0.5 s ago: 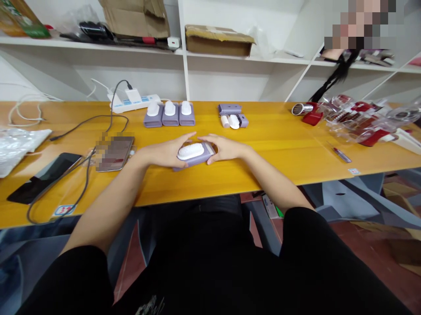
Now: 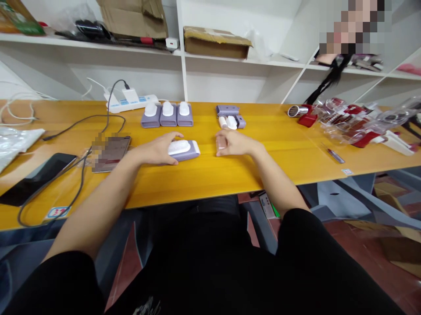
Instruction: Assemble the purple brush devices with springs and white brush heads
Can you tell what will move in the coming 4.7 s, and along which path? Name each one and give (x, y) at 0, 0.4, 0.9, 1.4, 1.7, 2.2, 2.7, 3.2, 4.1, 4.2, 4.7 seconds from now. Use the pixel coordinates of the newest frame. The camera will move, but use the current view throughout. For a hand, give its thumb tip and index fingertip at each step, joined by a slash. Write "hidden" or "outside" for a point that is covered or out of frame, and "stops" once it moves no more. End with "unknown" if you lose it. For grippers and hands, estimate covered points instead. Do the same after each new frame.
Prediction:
purple device body: (187, 152) (186, 152) (190, 153) (194, 149) (187, 151) (187, 154) (178, 162) (182, 163) (185, 166) (187, 164) (194, 158)
white brush head: (179, 147) (177, 145) (182, 146) (187, 148) (182, 160) (179, 161) (175, 158) (178, 158) (183, 159) (185, 156) (189, 151)
purple end cap: (170, 154) (169, 154) (172, 154) (167, 158) (164, 161) (161, 162) (156, 164) (159, 167) (165, 174) (168, 172) (179, 167)
translucent pink cap: (220, 144) (228, 134) stops
white roller insert: (196, 147) (197, 147) (200, 148) (204, 145) (202, 147) (201, 148) (229, 122) (225, 128) stops
left hand: (180, 164)/(184, 138) (179, 162)/(181, 134) (184, 162)/(186, 134) (192, 164)/(195, 136) (199, 148)/(203, 142) (198, 151)/(198, 145) (194, 148)/(193, 140) (197, 150)/(194, 147) (181, 166)/(182, 150) (183, 164)/(183, 146) (186, 170)/(188, 138)
right hand: (216, 156)/(212, 138) (226, 142)/(225, 128) (226, 139)/(225, 129) (196, 150)/(199, 141) (196, 156)/(200, 146) (197, 157)/(200, 147) (226, 127)/(229, 122) (224, 127)/(227, 123) (198, 164)/(191, 147) stops

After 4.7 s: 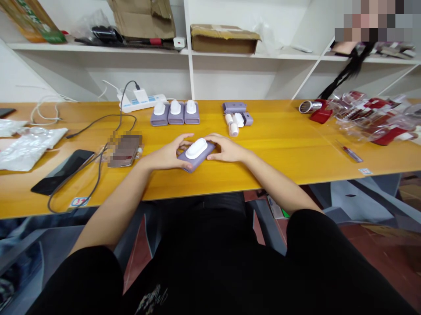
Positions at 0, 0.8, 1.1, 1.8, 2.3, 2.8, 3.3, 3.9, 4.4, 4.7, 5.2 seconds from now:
purple device body: (201, 155) (206, 158) (207, 159) (206, 159) (205, 159) (205, 160) (206, 160) (205, 161) (208, 161) (208, 157) (207, 157)
white brush head: (196, 148) (202, 151) (201, 151) (200, 152) (200, 152) (199, 153) (199, 152) (198, 154) (195, 151) (220, 121) (244, 130)
purple end cap: (186, 164) (187, 156) stops
left hand: (193, 167)/(195, 135) (198, 168)/(198, 148) (198, 168)/(198, 148) (199, 168)/(198, 148) (200, 169)/(199, 148) (200, 169)/(199, 149) (201, 170)/(200, 150) (201, 170)/(199, 140) (202, 170)/(200, 140) (201, 170)/(198, 139) (200, 170)/(196, 140)
right hand: (205, 160)/(199, 141) (208, 160)/(211, 149) (211, 157)/(213, 149) (206, 160)/(206, 150) (207, 157)/(205, 150) (198, 157)/(197, 153) (200, 155)/(197, 152) (193, 166)/(187, 151) (190, 157)/(188, 150) (211, 128)/(213, 123) (241, 130)/(247, 127)

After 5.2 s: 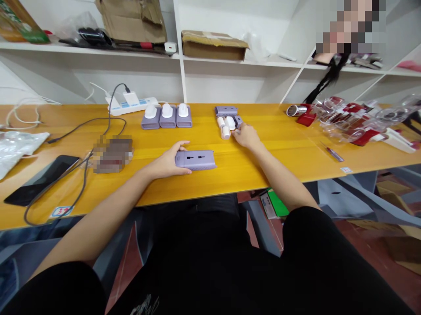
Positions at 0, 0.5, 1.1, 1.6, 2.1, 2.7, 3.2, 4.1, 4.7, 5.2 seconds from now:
purple device body: (199, 160) (199, 161) (199, 160) (199, 160) (199, 160) (199, 160) (200, 159) (199, 160) (198, 155) (200, 151)
purple device body: (226, 111) (226, 111) (226, 111) (226, 111) (226, 111) (226, 111) (227, 110) (251, 122) stops
left hand: (192, 173)/(188, 144) (192, 173)/(188, 144) (192, 174)/(189, 145) (192, 174)/(189, 145) (192, 174)/(189, 145) (192, 173)/(190, 145) (192, 174)/(190, 145) (192, 173)/(190, 145) (192, 174)/(189, 142) (184, 159)/(182, 143)
right hand: (232, 133)/(238, 130) (236, 144)/(235, 134) (228, 142)/(222, 133) (235, 143)/(228, 133) (234, 142)/(228, 132) (234, 122)/(228, 118) (224, 105)/(227, 111) (247, 115)/(248, 120) (199, 160)/(197, 149) (201, 157)/(202, 142)

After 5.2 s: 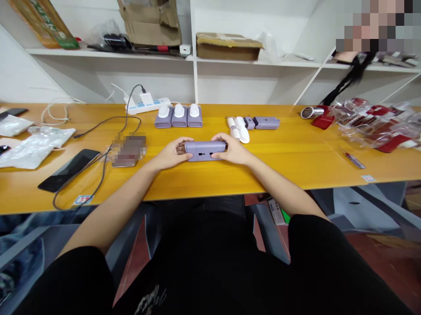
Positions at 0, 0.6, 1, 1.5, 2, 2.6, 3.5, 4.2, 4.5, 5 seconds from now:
purple device body: (210, 151) (211, 150) (210, 153) (212, 154) (215, 152) (218, 151) (209, 160) stops
purple end cap: (190, 151) (191, 150) (191, 153) (191, 155) (187, 154) (181, 150) (175, 138) (185, 142) (186, 141) (185, 145)
metal spring: hidden hidden hidden hidden hidden (193, 149) (196, 129) (210, 128) (209, 132) (212, 130)
left hand: (194, 157)/(193, 141) (194, 154)/(190, 137) (196, 158)/(193, 149) (195, 157)/(192, 150) (193, 156)/(191, 150) (185, 150)/(184, 146) (176, 138)/(176, 135) (185, 142)/(186, 134) (184, 139)/(187, 131) (185, 140)/(190, 134)
right hand: (211, 156)/(212, 142) (212, 156)/(213, 141) (213, 156)/(212, 145) (212, 155)/(212, 147) (216, 152)/(215, 144) (219, 150)/(219, 143) (211, 160)/(215, 159) (196, 135)/(197, 134) (194, 139)/(192, 135) (203, 134)/(200, 130)

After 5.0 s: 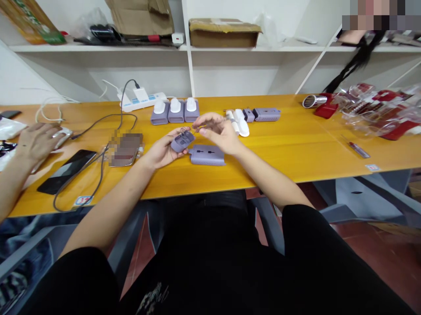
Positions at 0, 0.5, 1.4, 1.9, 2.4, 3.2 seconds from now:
purple device body: (207, 156) (207, 156) (207, 156) (208, 155) (209, 155) (222, 160)
purple end cap: (182, 141) (181, 134) (195, 138) (254, 126) stops
metal spring: (209, 124) (212, 114) hidden hidden hidden hidden
left hand: (182, 136)/(188, 130) (180, 137)/(175, 123) (197, 144)/(189, 130) (202, 161)/(198, 133) (202, 165)/(200, 136) (215, 171)/(215, 150)
right hand: (199, 129)/(197, 125) (197, 131)/(202, 127) (198, 148)/(200, 144) (254, 125)/(260, 130) (254, 123)/(259, 124) (273, 123)/(271, 121)

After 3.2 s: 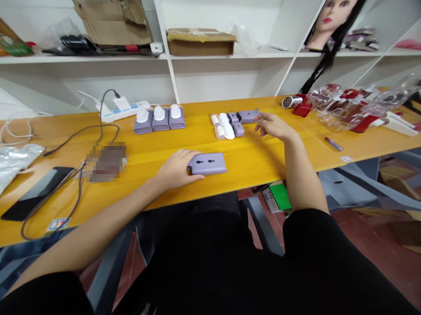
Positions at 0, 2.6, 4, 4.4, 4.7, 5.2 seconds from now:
purple device body: (208, 164) hidden (253, 128) stops
left hand: (203, 175)/(202, 154) (208, 144)/(208, 136) (208, 143)/(210, 138) (208, 143)/(210, 137) (209, 143)/(211, 138) (205, 146)/(211, 144)
right hand: (256, 124)/(254, 122) (215, 110)/(217, 112) (238, 101)/(247, 106) unknown

